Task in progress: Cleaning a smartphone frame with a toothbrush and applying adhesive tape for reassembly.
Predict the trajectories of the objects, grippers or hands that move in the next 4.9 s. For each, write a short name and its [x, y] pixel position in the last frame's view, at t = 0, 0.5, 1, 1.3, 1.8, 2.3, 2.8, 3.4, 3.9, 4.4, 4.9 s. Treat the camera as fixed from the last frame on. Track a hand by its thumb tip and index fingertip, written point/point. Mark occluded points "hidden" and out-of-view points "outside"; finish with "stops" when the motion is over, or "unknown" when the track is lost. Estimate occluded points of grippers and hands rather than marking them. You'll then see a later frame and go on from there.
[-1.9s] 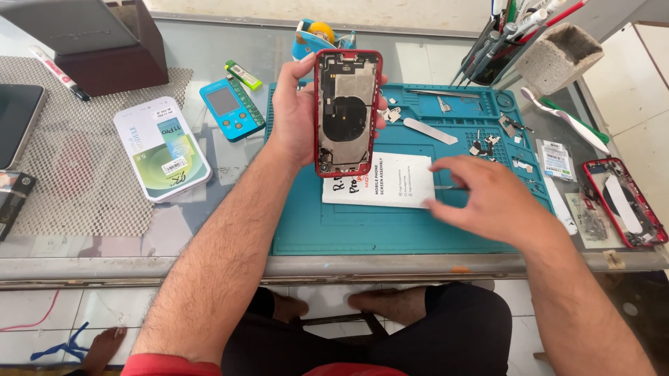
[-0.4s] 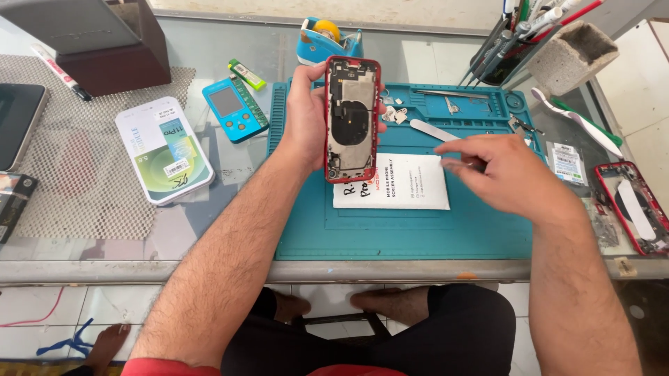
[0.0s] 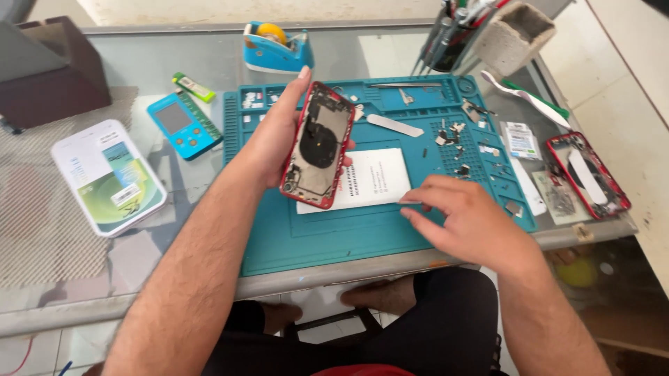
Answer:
red phone housing with black coil: [318, 145] [286, 110] [133, 150] [152, 175] outside outside hidden hidden hidden hidden hidden
metal tweezers: [420, 204] hidden hidden hidden hidden hidden hidden hidden [646, 153] [616, 146] [605, 150]
left hand: [304, 72]/[356, 120] [275, 74]/[302, 80] [93, 90]/[165, 104] [108, 119]/[189, 119] outside outside unknown
right hand: [407, 212]/[403, 200] [480, 186]/[469, 176] [470, 181]/[463, 173] [465, 180]/[459, 173] [467, 179]/[461, 170] [465, 179]/[459, 171] [448, 185]/[444, 180] [487, 182]/[474, 179] [600, 157]/[616, 159] [575, 156]/[587, 162] [579, 162]/[579, 163]

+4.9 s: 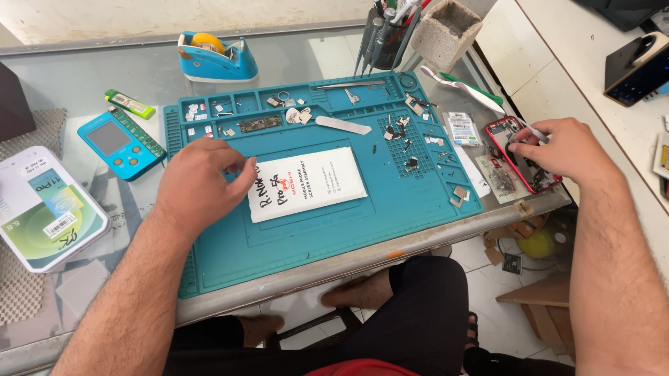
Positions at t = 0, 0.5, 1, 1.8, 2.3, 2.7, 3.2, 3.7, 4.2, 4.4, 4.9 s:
red phone housing with black coil: [522, 155] [520, 154] [501, 143] [316, 182] stops
flat metal pry tool: [522, 161] [522, 161] [499, 142] [325, 184] stops
metal tweezers: [536, 133] [540, 142] [496, 131] [401, 109] [390, 142] [384, 143] [366, 162] [369, 158] [364, 155] [366, 152] [382, 145]
black flex cable assembly: hidden hidden hidden [340, 169] [340, 169] [340, 169] [340, 169] [340, 169] [340, 169] [348, 168] [356, 163]
small dark phone component: [514, 145] [501, 164] [497, 161] [489, 154] stops
left hand: [253, 161]/[241, 171] [254, 161]/[241, 170] [253, 159]/[243, 167] [248, 159]/[244, 151] unknown
right hand: [516, 146]/[517, 146] [508, 167]/[541, 140] [496, 169]/[513, 125] [373, 124]/[372, 99] [371, 132]/[368, 127] [369, 135]/[366, 131] [355, 165]/[345, 159] [356, 164]/[347, 154] [351, 157]/[346, 154] [357, 154]/[353, 153] [370, 147]/[369, 148]

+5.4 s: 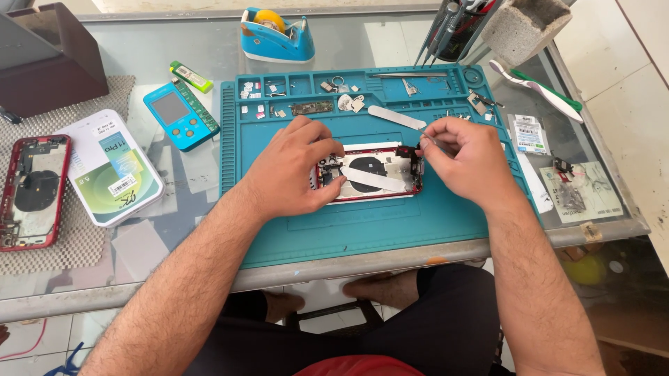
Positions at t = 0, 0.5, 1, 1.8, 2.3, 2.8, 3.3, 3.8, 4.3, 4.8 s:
metal tweezers: [440, 144] [439, 134] [435, 135] [434, 137] [441, 145] [451, 150] [469, 143] stops
black flex cable assembly: [412, 159] [415, 159] [420, 157] [415, 155] [415, 163] [416, 162] [429, 153] [423, 142] [421, 142] [425, 150]
left hand: [342, 181]/[341, 158] [342, 179]/[341, 159] [399, 173]/[404, 172] [396, 159]/[402, 158] [398, 158]/[398, 153] [406, 155]/[413, 146] [399, 152]/[416, 142] [347, 198]/[331, 141] [332, 208]/[326, 156] [331, 210]/[326, 156]
right hand: [427, 144]/[424, 145] [429, 142]/[424, 142] [427, 142]/[422, 142] [424, 143]/[419, 142] [411, 177]/[421, 161] [423, 162]/[425, 157] [436, 152]/[439, 142] [441, 148]/[439, 133] [438, 154]/[438, 139] [439, 151]/[441, 141]

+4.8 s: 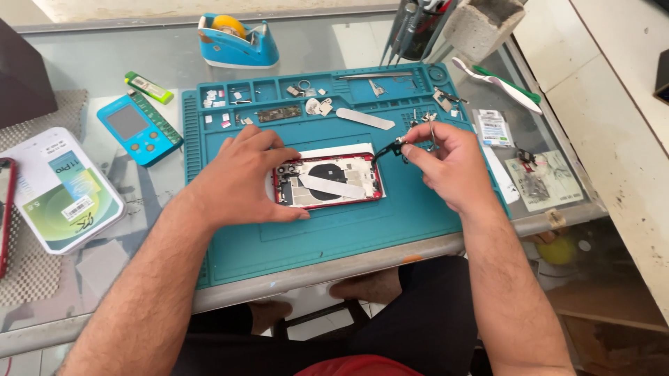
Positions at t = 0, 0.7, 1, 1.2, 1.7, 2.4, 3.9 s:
red phone housing with black coil: [327, 182] [326, 182] [327, 181] [327, 183] [327, 183] [325, 181] [314, 183]
flat metal pry tool: [332, 187] [332, 187] [332, 187] [332, 187] [332, 187] [332, 187] [316, 191]
metal tweezers: [434, 140] [582, 156] [582, 167] [577, 170] [572, 161] [557, 181] [385, 192]
black flex cable assembly: [393, 149] [531, 153] [532, 166] [529, 170] stops
left hand: [304, 216]/[296, 161] [303, 221]/[297, 158] [303, 222]/[297, 159] [303, 222]/[297, 159] [303, 222]/[295, 161] [309, 225]/[301, 160] [300, 191]/[301, 183]
right hand: [407, 149]/[408, 139] [545, 158]/[546, 153] [548, 169]/[547, 166] [547, 167]/[548, 166] [576, 161]/[563, 150] [530, 169]/[524, 159] [365, 193]/[354, 175]

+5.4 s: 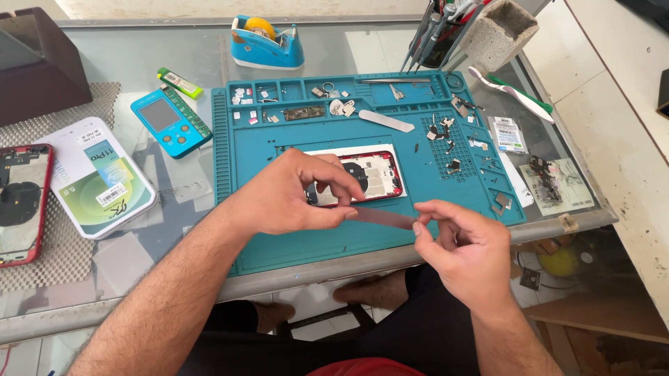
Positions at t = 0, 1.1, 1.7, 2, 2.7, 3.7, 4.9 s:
flat metal pry tool: [382, 217] [379, 229] [376, 224] [373, 208] [366, 168] [350, 163] [393, 134]
metal tweezers: hidden hidden [447, 237] [438, 259] [573, 138] [540, 150] [540, 150]
left hand: [354, 216]/[359, 204] [355, 241]/[365, 227] [350, 232]/[360, 219] [344, 215]/[355, 204] [345, 174]/[348, 171] [343, 170]/[346, 159] [325, 209]/[320, 153]
right hand: [416, 223]/[419, 208] [416, 225]/[409, 231] [422, 232]/[408, 225] [400, 254]/[391, 248] [553, 132]/[548, 129] [361, 176]/[348, 169] [380, 145]/[379, 135]

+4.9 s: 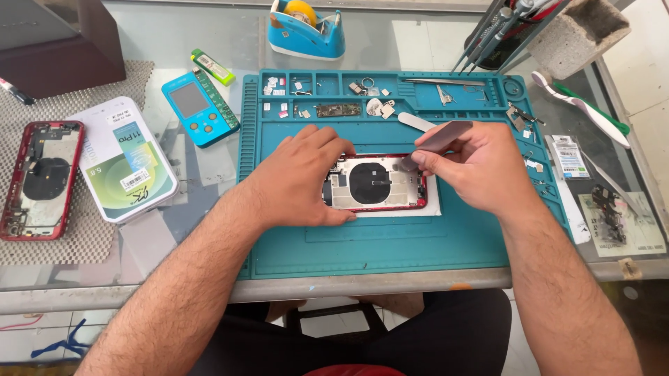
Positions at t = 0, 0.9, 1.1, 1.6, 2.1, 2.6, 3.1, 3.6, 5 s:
flat metal pry tool: [435, 144] [430, 146] [428, 147] [427, 150] [426, 152] [427, 151] [423, 151] [419, 156] [418, 159]
right hand: [418, 156]/[419, 145] [417, 156]/[416, 147] [415, 160]/[411, 153] [413, 162]/[408, 157] [414, 165]/[409, 159] [412, 166]/[407, 155] [410, 164]/[404, 158] [409, 169]/[402, 165] [403, 172]/[399, 168]

